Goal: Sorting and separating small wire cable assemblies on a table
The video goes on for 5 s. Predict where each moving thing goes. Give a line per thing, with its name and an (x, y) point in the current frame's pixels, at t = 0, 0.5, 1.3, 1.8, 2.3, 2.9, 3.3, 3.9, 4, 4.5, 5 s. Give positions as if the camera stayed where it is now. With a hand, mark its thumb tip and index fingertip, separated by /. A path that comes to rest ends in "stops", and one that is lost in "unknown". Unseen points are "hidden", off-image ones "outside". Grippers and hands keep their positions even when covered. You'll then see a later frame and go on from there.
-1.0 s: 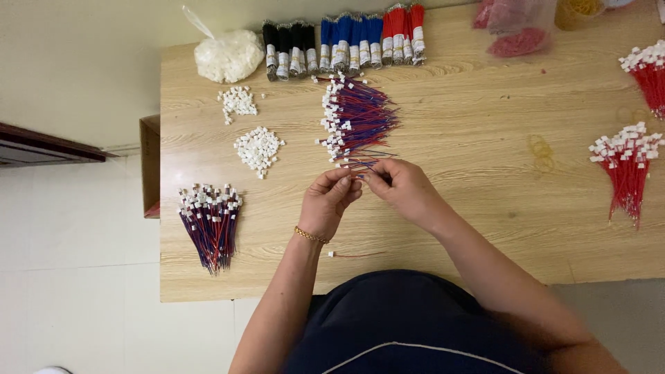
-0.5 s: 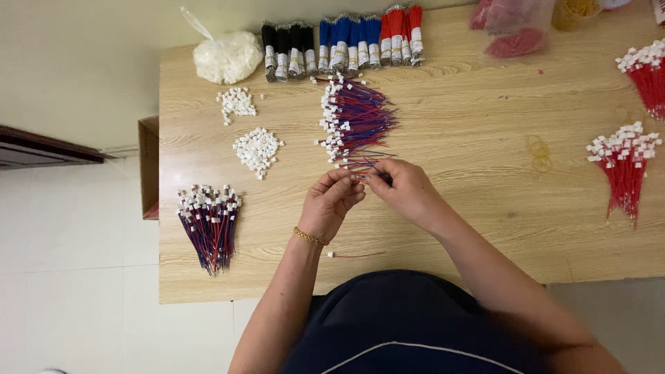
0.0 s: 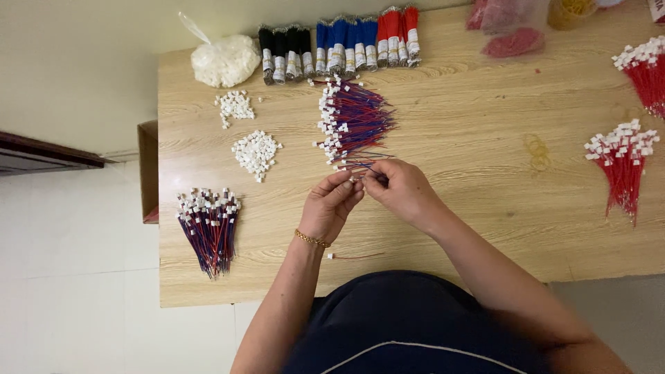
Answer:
red wire with white connector: (353, 257) (353, 257) (353, 257) (353, 257) (352, 257) (358, 187) (358, 177) (360, 177) (360, 177) (360, 177) (359, 168)
left hand: (349, 185)/(349, 174) (352, 186)/(351, 176) (354, 183)/(356, 174) (347, 172)/(350, 163) (341, 266)/(338, 247) (347, 192)/(344, 183) (346, 176)/(346, 165) (343, 178)/(346, 169) (343, 177)/(346, 169) (347, 178)/(349, 170) (348, 172)/(349, 165)
right hand: (363, 182)/(368, 181) (365, 182)/(371, 183) (363, 180)/(369, 185) (373, 154)/(370, 152) (378, 169)/(378, 168) (366, 171)/(366, 169) (365, 170)/(368, 171) (361, 175)/(368, 175) (362, 175)/(368, 174) (360, 176)/(367, 177) (360, 169)/(363, 165)

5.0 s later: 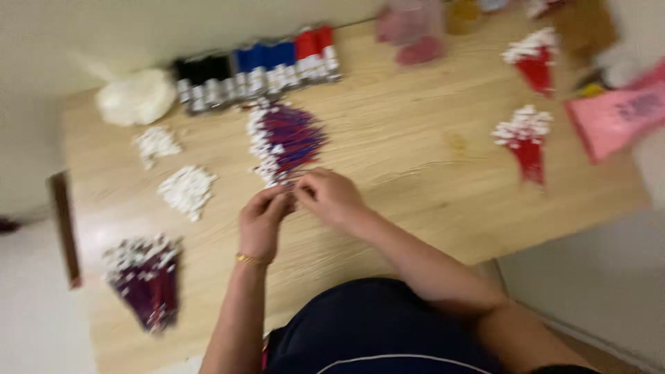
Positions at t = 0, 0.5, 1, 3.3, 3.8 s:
red wire with white connector: (294, 191) (315, 197) (315, 197) hidden hidden
black-framed eyeglasses: hidden hidden hidden (271, 364) (354, 260)
left hand: (285, 196)/(286, 189) (286, 208)/(279, 195) (284, 251)/(284, 240) outside/(173, 363) (297, 282)/(303, 269)
right hand: (295, 192)/(298, 187) (354, 203)/(353, 191) (333, 206)/(331, 177) (379, 356)/(331, 316) (405, 261)/(385, 253)

